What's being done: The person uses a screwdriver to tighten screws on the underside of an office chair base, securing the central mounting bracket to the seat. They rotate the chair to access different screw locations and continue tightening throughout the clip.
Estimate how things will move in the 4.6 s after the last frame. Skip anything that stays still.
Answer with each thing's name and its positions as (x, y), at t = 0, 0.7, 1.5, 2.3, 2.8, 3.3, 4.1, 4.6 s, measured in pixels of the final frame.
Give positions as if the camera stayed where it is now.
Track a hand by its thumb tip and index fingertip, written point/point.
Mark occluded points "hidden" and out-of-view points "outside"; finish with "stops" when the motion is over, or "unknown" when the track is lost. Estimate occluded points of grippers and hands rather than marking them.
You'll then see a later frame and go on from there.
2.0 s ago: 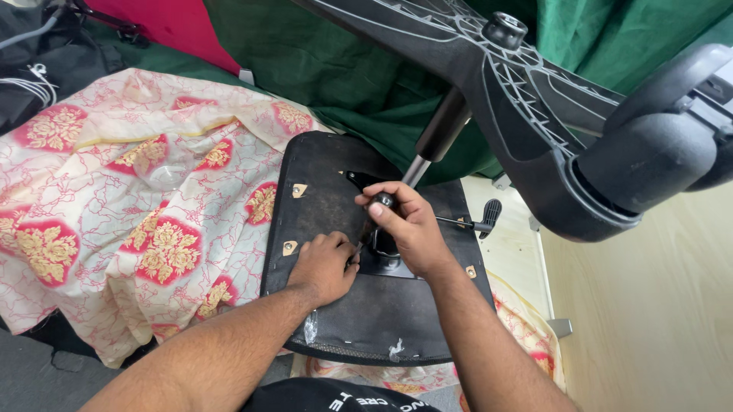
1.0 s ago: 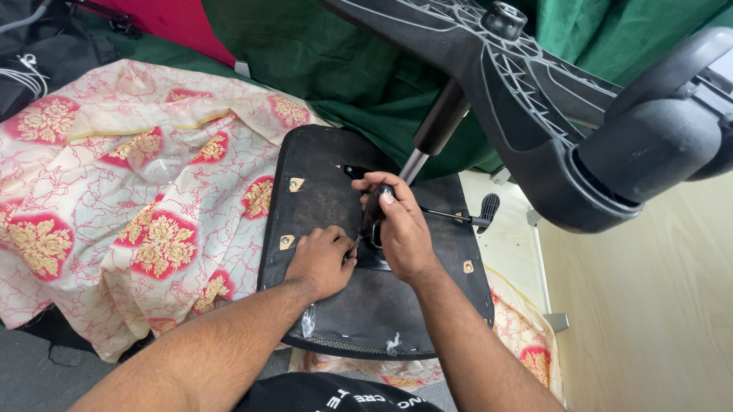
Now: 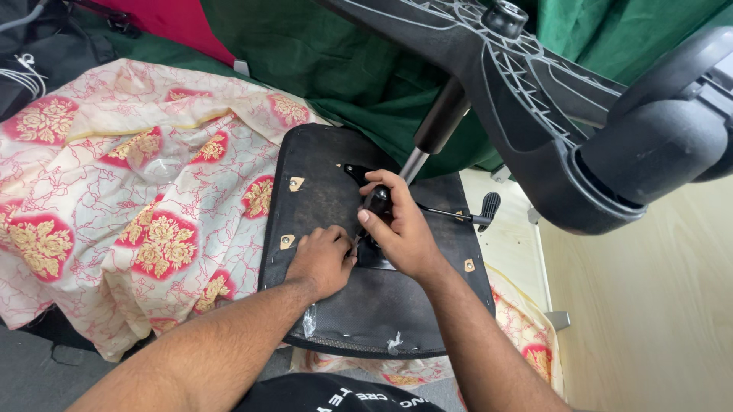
black-handled screwdriver: (369, 216) (367, 220) (339, 205) (282, 235) (280, 236) (281, 239) stops
black office chair: (389, 216) (389, 216) (370, 210) (334, 218) (337, 226) stops
cream and pink floral cloth: (155, 204) (155, 204) (147, 188) (115, 216) (113, 224) stops
left hand: (353, 258)/(349, 248) (351, 255)/(347, 246) (242, 145)/(244, 146) (211, 166)/(191, 125) (195, 174)/(185, 135) (229, 196)/(227, 172) (228, 272)/(225, 236) (230, 259)/(227, 224)
right hand: (364, 215)/(367, 179) (363, 218)/(367, 188) (343, 221)/(366, 223) (284, 260)/(296, 247) (282, 262)/(294, 247) (280, 263)/(292, 249) (283, 271)/(295, 257) (282, 265)/(295, 251)

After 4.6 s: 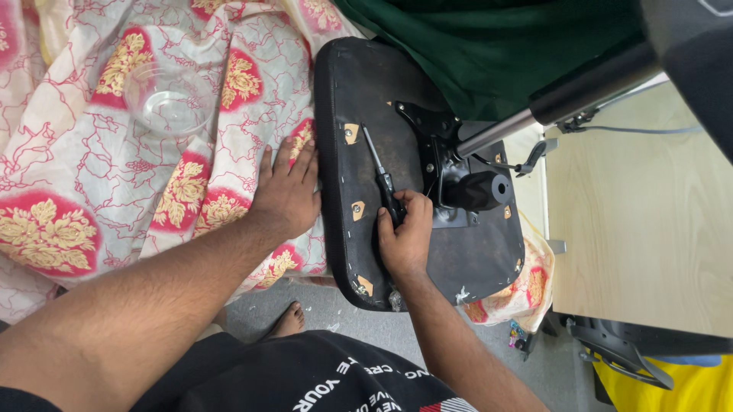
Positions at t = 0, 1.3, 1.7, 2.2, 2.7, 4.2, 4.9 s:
black-handled screwdriver: (385, 183) (434, 135) (435, 146) (423, 169) (438, 165) (460, 159) (453, 163)
black office chair: (450, 164) (450, 164) (450, 164) (450, 164) (450, 164) (450, 164) (491, 110)
cream and pink floral cloth: (189, 154) (189, 154) (189, 154) (189, 154) (525, 191) (389, 201) (389, 201)
left hand: (321, 194)/(313, 150) (457, 161)/(442, 120) (454, 168)/(439, 128) (445, 189)/(425, 154) (458, 185)/(440, 150) (464, 177)/(472, 147) (418, 153)/(406, 104)
right hand: (384, 211)/(399, 195) (613, 207)/(618, 188) (581, 190)/(579, 158) (554, 126)/(561, 91) (590, 115)/(594, 98) (464, 183)/(481, 164) (474, 192)/(485, 168)

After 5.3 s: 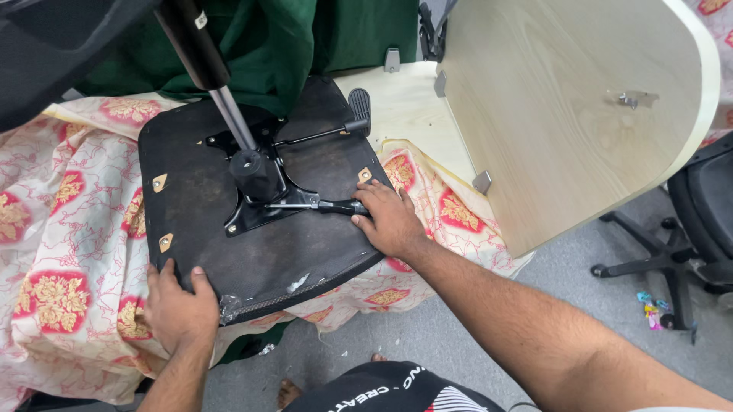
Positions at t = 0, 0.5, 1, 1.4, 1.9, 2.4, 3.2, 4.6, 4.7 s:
black-handled screwdriver: (321, 206) (327, 209) (336, 199) (313, 204) (287, 202) (306, 208) (117, 247) (159, 180) (161, 180)
black office chair: (261, 179) (264, 184) (277, 154) (255, 156) (256, 149) (233, 170) (164, 197) (169, 199) (160, 193)
left hand: (200, 273)/(165, 262) (180, 298)/(153, 317) (170, 257)/(144, 264) (251, 212)/(204, 189) (291, 226)/(259, 192) (264, 262)/(255, 225) (197, 293)/(152, 266) (198, 240)/(161, 218) (203, 231)/(166, 210)
right hand: (355, 221)/(356, 198) (356, 221)/(361, 196) (362, 220)/(373, 198) (339, 222)/(350, 197) (305, 230)/(322, 211) (319, 225)/(332, 207) (121, 239)/(115, 209) (156, 170)/(152, 142) (160, 170)/(154, 142)

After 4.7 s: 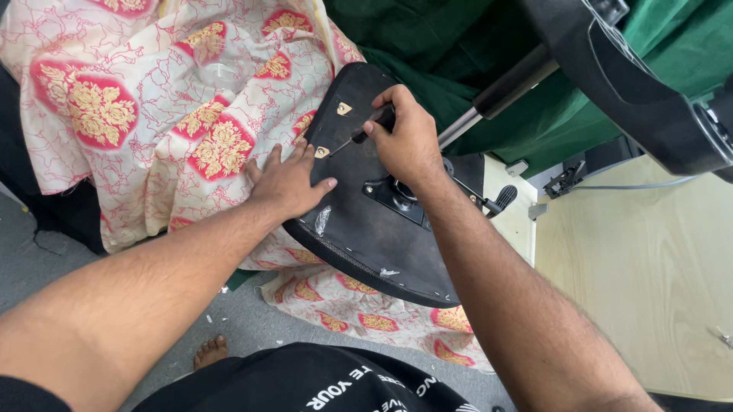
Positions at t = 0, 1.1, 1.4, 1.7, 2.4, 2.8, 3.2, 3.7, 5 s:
black-handled screwdriver: (362, 134) (362, 122) (359, 123) (356, 118) (378, 140) (355, 128) (355, 120) stops
left hand: (332, 183)/(307, 144) (342, 189)/(324, 144) (341, 188)/(324, 146) (341, 193)/(324, 148) (329, 188)/(319, 147) (332, 189)/(317, 143) (334, 191)/(319, 142) stops
right hand: (367, 125)/(381, 103) (364, 99)/(386, 86) (371, 99)/(378, 87) (358, 100)/(370, 86) (395, 126)/(408, 119) (366, 120)/(381, 106) (363, 108)/(376, 96) (372, 97)/(400, 104) (369, 114)/(374, 101)

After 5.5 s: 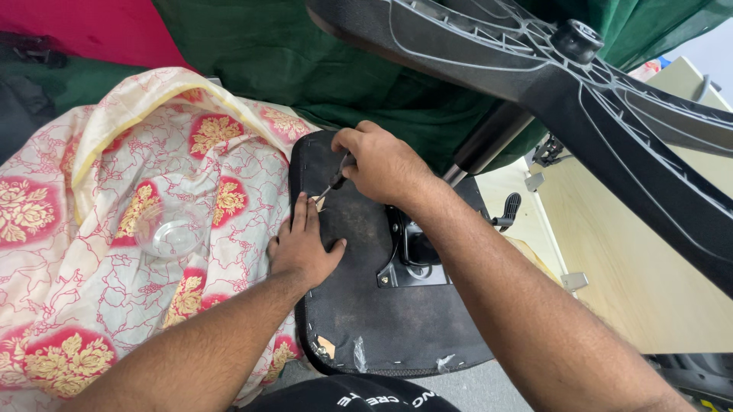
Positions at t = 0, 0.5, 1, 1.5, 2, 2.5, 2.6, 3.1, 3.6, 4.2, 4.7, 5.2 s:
black-handled screwdriver: (338, 179) (334, 185) (345, 188) (432, 256) (504, 254) (502, 242) (499, 239) (496, 225) (437, 227) (450, 217) stops
left hand: (341, 245)/(307, 199) (332, 245)/(299, 199) (332, 239)/(299, 193) (360, 246)/(339, 203) (408, 276)/(373, 228) (430, 291)/(417, 247) (430, 287)/(419, 242) (411, 286)/(396, 242) (364, 272)/(347, 232) (421, 281)/(395, 236) (417, 280)/(394, 235) (416, 279)/(391, 235)
right hand: (342, 170)/(339, 149) (342, 182)/(350, 162) (355, 182)/(367, 177) (452, 255)/(457, 237) (508, 255)/(518, 233) (493, 242)/(504, 220) (490, 239)/(501, 217) (507, 223)/(520, 201) (451, 216)/(457, 192) (467, 207)/(472, 186) (462, 209)/(467, 188) (458, 204)/(463, 183)

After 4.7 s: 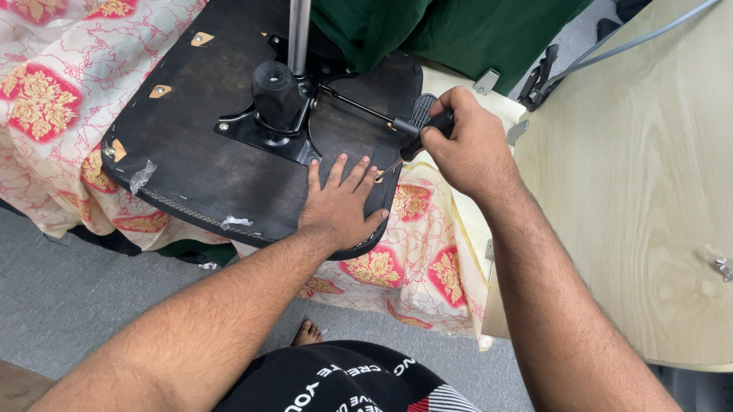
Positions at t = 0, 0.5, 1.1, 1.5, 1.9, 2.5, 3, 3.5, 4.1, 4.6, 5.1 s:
black-handled screwdriver: (415, 145) (412, 143) (409, 133) (406, 143) (408, 139) (416, 143) (434, 142) (436, 187) (431, 182) (422, 166) (466, 71)
left hand: (381, 214)/(370, 168) (381, 213)/(369, 168) (383, 213)/(372, 167) (385, 214)/(376, 167) (386, 210)/(377, 164) (393, 208)/(382, 164) (389, 207)/(383, 165) (387, 207)/(389, 167) (380, 206)/(391, 171) (378, 203)/(389, 166) (379, 169)/(375, 144)
right hand: (429, 133)/(440, 114) (427, 128)/(438, 109) (407, 122)/(420, 100) (411, 110)/(443, 100) (408, 110)/(428, 110) (416, 129)/(429, 116) (446, 134)/(456, 120) (452, 179)/(458, 165) (433, 168)/(457, 161) (425, 146)/(445, 143) (490, 53)/(499, 45)

